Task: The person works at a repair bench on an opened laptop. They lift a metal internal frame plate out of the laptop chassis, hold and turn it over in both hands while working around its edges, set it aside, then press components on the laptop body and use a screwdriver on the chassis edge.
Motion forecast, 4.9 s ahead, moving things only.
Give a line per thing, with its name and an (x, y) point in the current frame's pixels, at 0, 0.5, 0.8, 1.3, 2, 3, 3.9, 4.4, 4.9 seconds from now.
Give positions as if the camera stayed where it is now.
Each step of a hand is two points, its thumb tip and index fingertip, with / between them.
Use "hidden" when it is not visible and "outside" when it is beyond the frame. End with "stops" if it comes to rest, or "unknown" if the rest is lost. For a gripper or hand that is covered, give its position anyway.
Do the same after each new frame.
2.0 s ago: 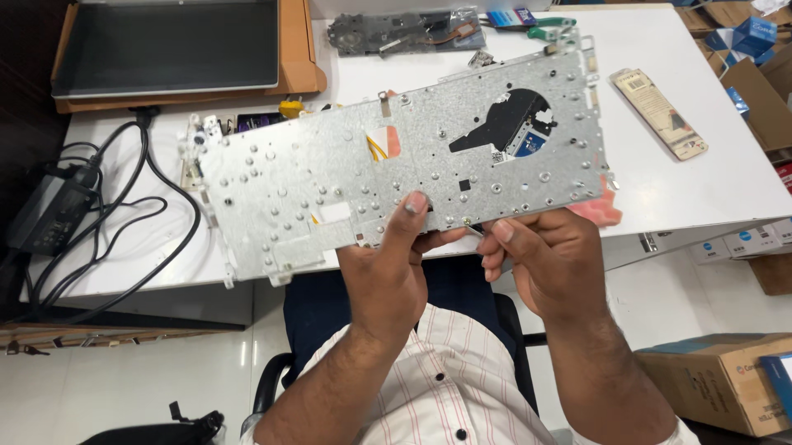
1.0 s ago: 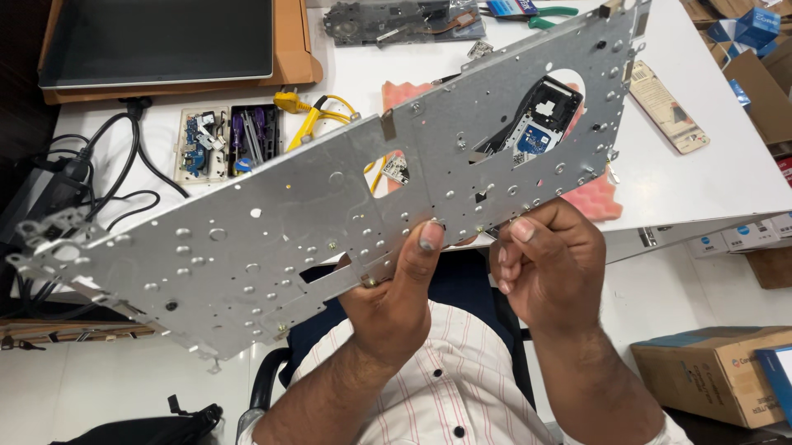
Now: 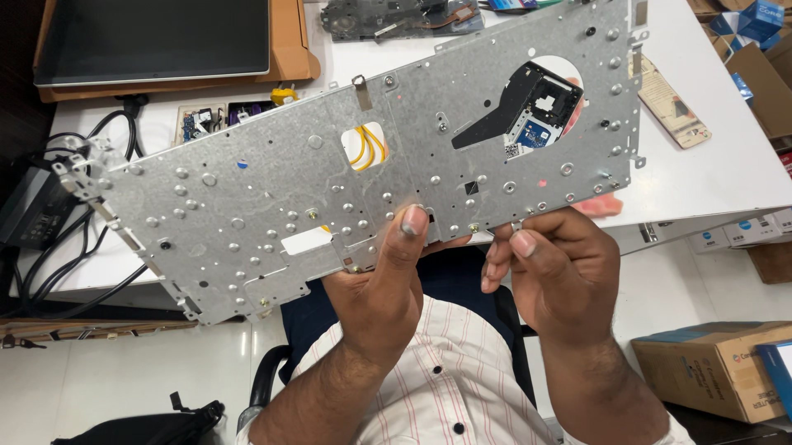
silver perforated metal frame plate: (377, 173) (345, 193) (417, 182) (466, 139) (607, 140) (682, 167) (580, 140) (653, 130) (578, 138)
open black laptop chassis: (522, 114) (522, 114) (522, 114) (522, 114) (476, 104) (466, 120) (417, 114) (474, 166) (448, 175)
left hand: (410, 225)/(406, 203) (382, 228)/(387, 206) (472, 227)/(470, 217) (454, 234)/(455, 207) (398, 183)/(380, 164) (359, 101)/(369, 90) (296, 66)/(312, 52) (369, 106)/(382, 100) (386, 133)/(358, 104)
right hand: (527, 238)/(513, 235) (489, 231)/(474, 204) (489, 185)/(486, 157) (526, 121)/(523, 118) (646, 137)/(632, 119) (705, 136)/(690, 112) (617, 138)/(609, 122) (692, 139)/(676, 119) (634, 143)/(628, 120)

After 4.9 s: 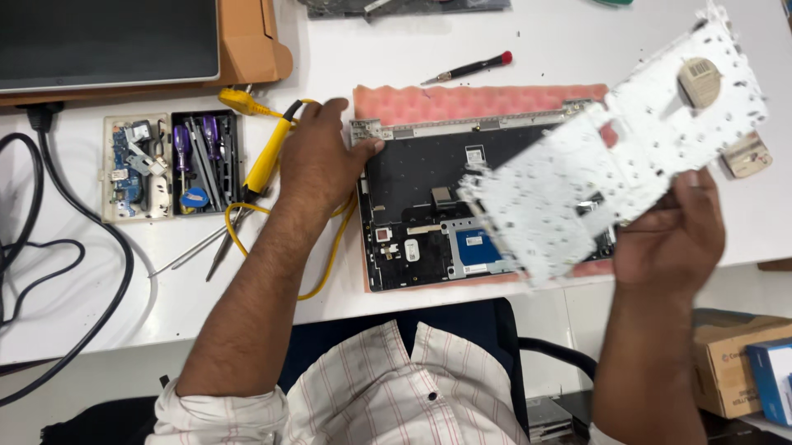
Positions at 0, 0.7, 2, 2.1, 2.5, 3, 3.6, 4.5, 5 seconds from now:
silver perforated metal frame plate: (615, 161) (469, 201) (436, 304) (429, 299) (426, 252) (410, 281) (430, 258) (476, 238) (491, 247)
open black laptop chassis: (452, 192) (480, 211) stops
left hand: (379, 141)/(343, 100) (338, 225)/(349, 182) (316, 318)/(320, 302) (310, 319)/(313, 296) (272, 274)/(189, 207) (227, 291)/(215, 310) (251, 282)/(223, 262) (324, 267)/(328, 228) (330, 287)/(339, 251)
right hand: (688, 181)/(683, 147) (632, 215)/(601, 178) (566, 285)/(543, 250) (562, 279)/(539, 248) (579, 242)/(560, 209) (571, 280)/(582, 264) (602, 268)/(603, 233) (643, 204)/(613, 178) (654, 219)/(638, 204)

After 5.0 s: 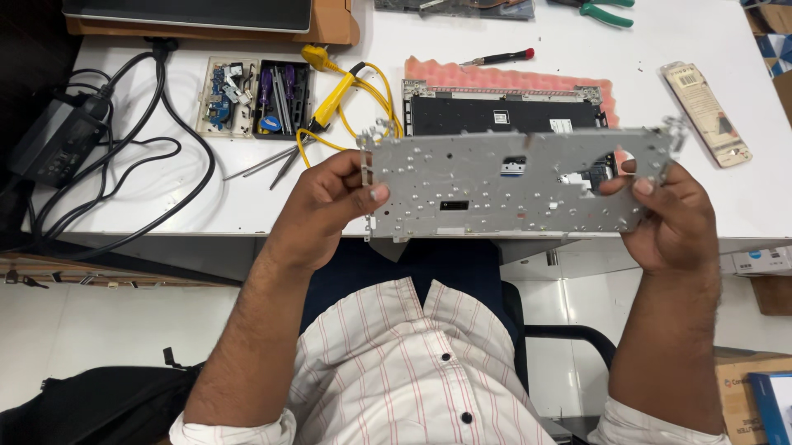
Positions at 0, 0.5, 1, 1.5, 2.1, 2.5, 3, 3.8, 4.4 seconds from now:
silver perforated metal frame plate: (510, 185) (520, 216) (507, 203) (516, 202) (531, 225) (522, 218) (527, 227) (487, 176) (499, 176)
left hand: (379, 187)/(387, 167) (382, 202)/(385, 206) (381, 184)/(381, 191) (368, 197)/(376, 189) (350, 245)/(380, 214) (346, 244)/(384, 232) (350, 237)/(374, 225) (326, 162)/(340, 152) (372, 176)/(370, 153)
right hand: (648, 184)/(635, 172) (668, 181)/(643, 192) (655, 178)/(628, 184) (681, 193)/(652, 194) (696, 236)/(678, 226) (679, 266)/(688, 230) (686, 243)/(704, 222) (715, 189)/(628, 154) (549, 215)/(516, 202)

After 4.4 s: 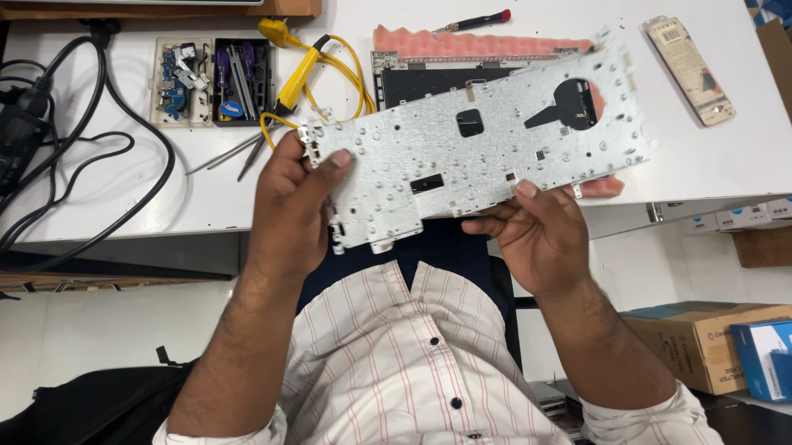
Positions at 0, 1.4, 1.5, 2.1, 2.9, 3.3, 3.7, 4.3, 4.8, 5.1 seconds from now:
silver perforated metal frame plate: (476, 148) (459, 199) (460, 199) (461, 193) (457, 197) (441, 211) (430, 230) (430, 229) (460, 202) (488, 232)
left hand: (341, 157)/(339, 133) (420, 249)/(430, 158) (420, 248)/(429, 159) (424, 241)/(427, 161) (423, 244)/(418, 152) (391, 195)/(334, 95) (308, 144)/(340, 143) (305, 140)/(335, 143) (391, 208)/(393, 191) (396, 254)/(412, 233)
right hand: (531, 186)/(497, 175) (503, 209)/(505, 159) (504, 209)/(507, 158) (510, 209)/(515, 157) (505, 219)/(510, 169) (485, 236)/(485, 190) (478, 251)/(472, 210) (479, 251)/(473, 212) (499, 223)/(501, 216) (510, 226)/(510, 218)

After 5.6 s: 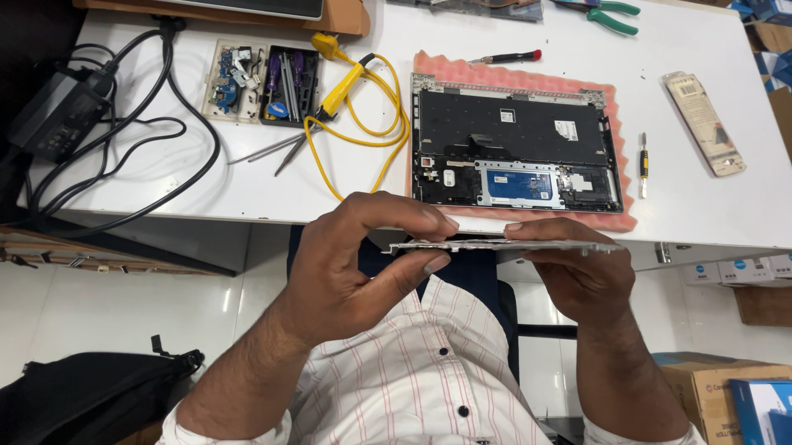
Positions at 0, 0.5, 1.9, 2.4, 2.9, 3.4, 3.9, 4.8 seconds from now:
silver perforated metal frame plate: (501, 246) (496, 248) (507, 196) (508, 236) (498, 305) (499, 311) (486, 315) (493, 327)
left hand: (435, 262)/(420, 225) (429, 262)/(405, 241) (392, 180)/(430, 183) (445, 290)/(435, 236) (427, 334)/(444, 312) (461, 335)/(458, 326) (462, 340)/(455, 339) (457, 348)/(455, 347)
right hand: (528, 250)/(524, 250) (522, 253)/(520, 251) (579, 193)/(555, 167) (584, 210)/(549, 177) (596, 294)/(587, 252) (601, 381)/(614, 358) (579, 370)/(608, 375) (586, 380)/(618, 382)

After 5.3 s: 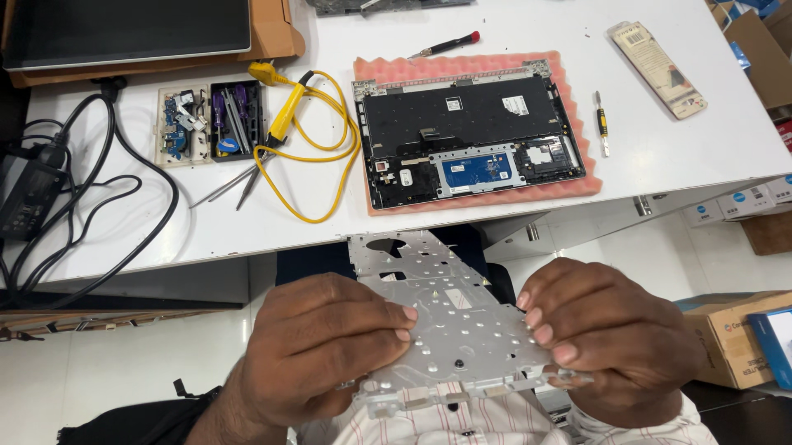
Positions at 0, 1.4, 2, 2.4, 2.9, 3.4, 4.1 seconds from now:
silver perforated metal frame plate: (443, 315) (436, 318) (439, 315) (439, 309) (427, 320) (473, 313) (491, 324)
left hand: (400, 345)/(403, 337) (405, 354)/(398, 344) (382, 343)/(393, 334) (393, 329)/(401, 323) (392, 334)/(387, 322) (404, 331)/(407, 304) (426, 374)/(406, 357)
right hand: (554, 375)/(565, 345) (532, 365)/(539, 363) (544, 352)/(567, 344) (585, 345)/(576, 293) (517, 299)/(492, 267) (507, 315)/(458, 270) (524, 347)/(495, 288)

